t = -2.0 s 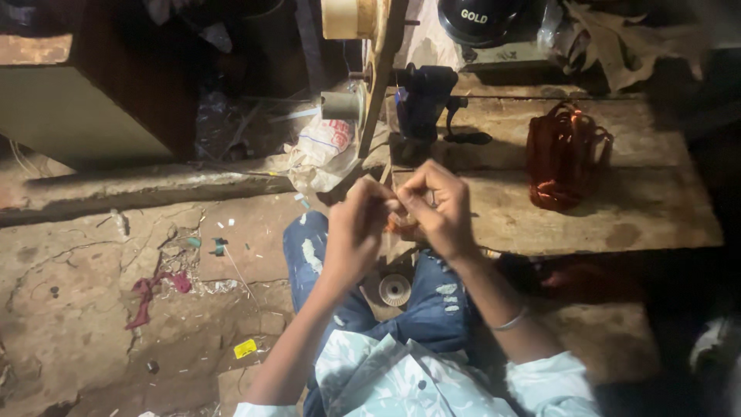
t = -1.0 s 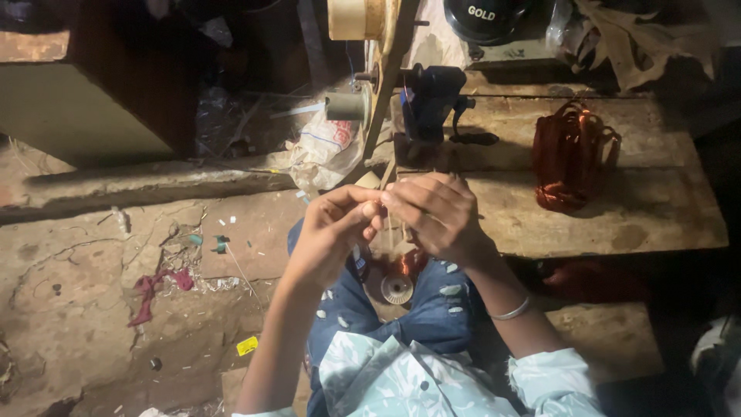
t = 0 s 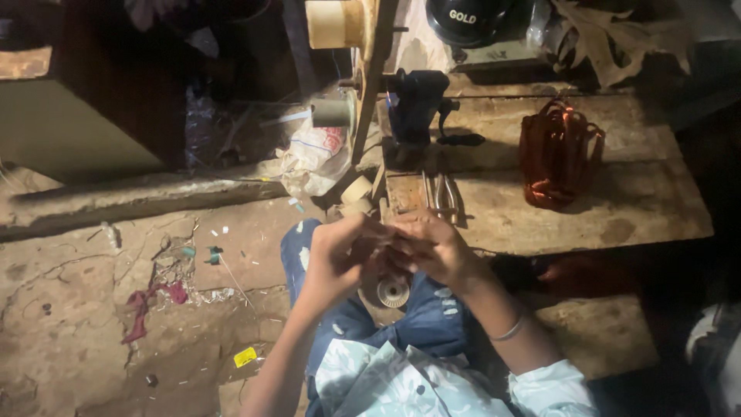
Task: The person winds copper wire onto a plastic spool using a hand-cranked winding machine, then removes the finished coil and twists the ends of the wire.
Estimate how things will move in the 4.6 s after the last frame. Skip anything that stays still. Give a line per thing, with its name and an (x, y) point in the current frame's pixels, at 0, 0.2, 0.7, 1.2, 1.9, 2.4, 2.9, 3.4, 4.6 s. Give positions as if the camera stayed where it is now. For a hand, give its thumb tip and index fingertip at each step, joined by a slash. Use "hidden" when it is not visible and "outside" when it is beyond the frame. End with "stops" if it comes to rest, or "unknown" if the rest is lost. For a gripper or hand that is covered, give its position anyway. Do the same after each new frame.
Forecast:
copper wire coil: (388, 246) (377, 215) (585, 160) (564, 138) hidden hidden hidden hidden hidden
wooden winding arm with plastic spools: (368, 75) (368, 75) (368, 75) (368, 75) (378, 86) (379, 106) (369, 76) (365, 74) (379, 66)
winding machine crank handle: (454, 134) (454, 134) (454, 134) (454, 134) (451, 137) (449, 128) (455, 136) (459, 111) (458, 76)
left hand: (363, 250)/(376, 233) (332, 223)/(330, 209) (382, 218)/(370, 180) (349, 184)/(338, 169) (343, 200)/(355, 209) (350, 241)/(364, 251) (350, 233)/(364, 249) stops
right hand: (406, 223)/(386, 244) (402, 264)/(404, 252) (591, 214)/(592, 210) (536, 158)/(545, 146) (450, 139)/(454, 137) (445, 141)/(445, 141) (457, 143)/(461, 148) (471, 101)/(475, 104) (453, 87)/(459, 55)

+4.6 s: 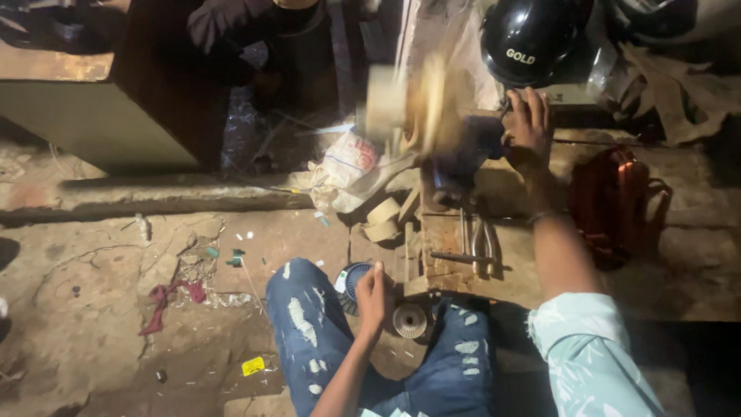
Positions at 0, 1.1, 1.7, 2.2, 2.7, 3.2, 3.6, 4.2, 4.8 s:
wooden winding arm with plastic spools: (426, 110) (432, 145) (402, 140) (412, 116) (444, 120) (411, 126) (404, 133) (392, 139) (417, 110)
winding machine crank handle: (509, 119) (499, 194) (532, 159) (524, 109) (505, 117) (486, 175) (495, 195) (518, 165) (515, 110)
right hand: (500, 125)/(510, 93) (515, 212)/(510, 201) (563, 165)/(552, 142) (535, 117)/(542, 83) (508, 136)/(507, 107) (489, 180)/(494, 172) (505, 216)/(506, 203) (549, 168)/(545, 155) (536, 107)/(533, 82)

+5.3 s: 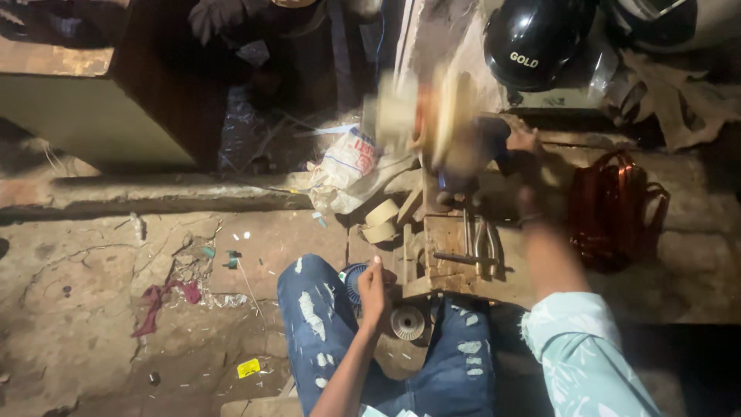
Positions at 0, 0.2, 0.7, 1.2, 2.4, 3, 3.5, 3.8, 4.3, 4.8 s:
wooden winding arm with plastic spools: (438, 116) (428, 137) (418, 116) (419, 130) (445, 148) (426, 140) (418, 115) (422, 138) (444, 126) (424, 146)
winding machine crank handle: (509, 139) (492, 169) (501, 194) (533, 173) (508, 149) (507, 199) (538, 170) (537, 127) (514, 113) (495, 180)
right hand: (495, 143)/(503, 126) (490, 163)/(500, 162) (515, 216)/(512, 207) (566, 188)/(555, 169) (496, 152)/(495, 147) (514, 216)/(514, 208) (566, 182)/(564, 164) (565, 129)/(571, 109) (518, 120)/(520, 103) (496, 181)/(496, 171)

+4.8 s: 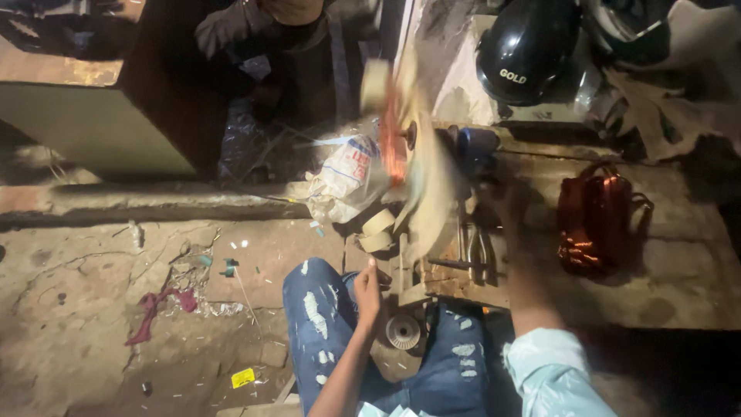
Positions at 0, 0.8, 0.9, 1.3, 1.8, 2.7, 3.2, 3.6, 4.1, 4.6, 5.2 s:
wooden winding arm with plastic spools: (421, 151) (410, 113) (414, 111) (413, 130) (425, 161) (409, 131) (428, 146) (414, 125) (414, 122) (411, 128) (415, 148)
winding machine crank handle: (489, 183) (514, 179) (527, 170) (521, 123) (498, 127) (497, 195) (529, 157) (514, 123) (502, 148) (490, 203) (520, 173)
right hand: (489, 184)/(489, 174) (538, 193)/(533, 179) (547, 180)/(542, 164) (541, 124)/(544, 104) (501, 131)/(498, 116) (512, 215)/(512, 204) (556, 163)/(555, 145) (538, 121)/(534, 99) (496, 151)/(498, 140) (487, 210)/(491, 200) (547, 184)/(546, 169)

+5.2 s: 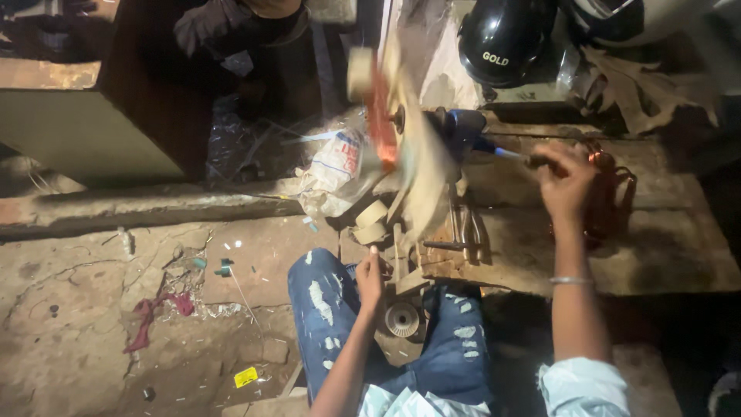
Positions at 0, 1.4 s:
wooden winding arm with plastic spools: (410, 137) (404, 117)
winding machine crank handle: (513, 155) (477, 169)
right hand: (540, 164)/(538, 149) (476, 172)/(478, 167)

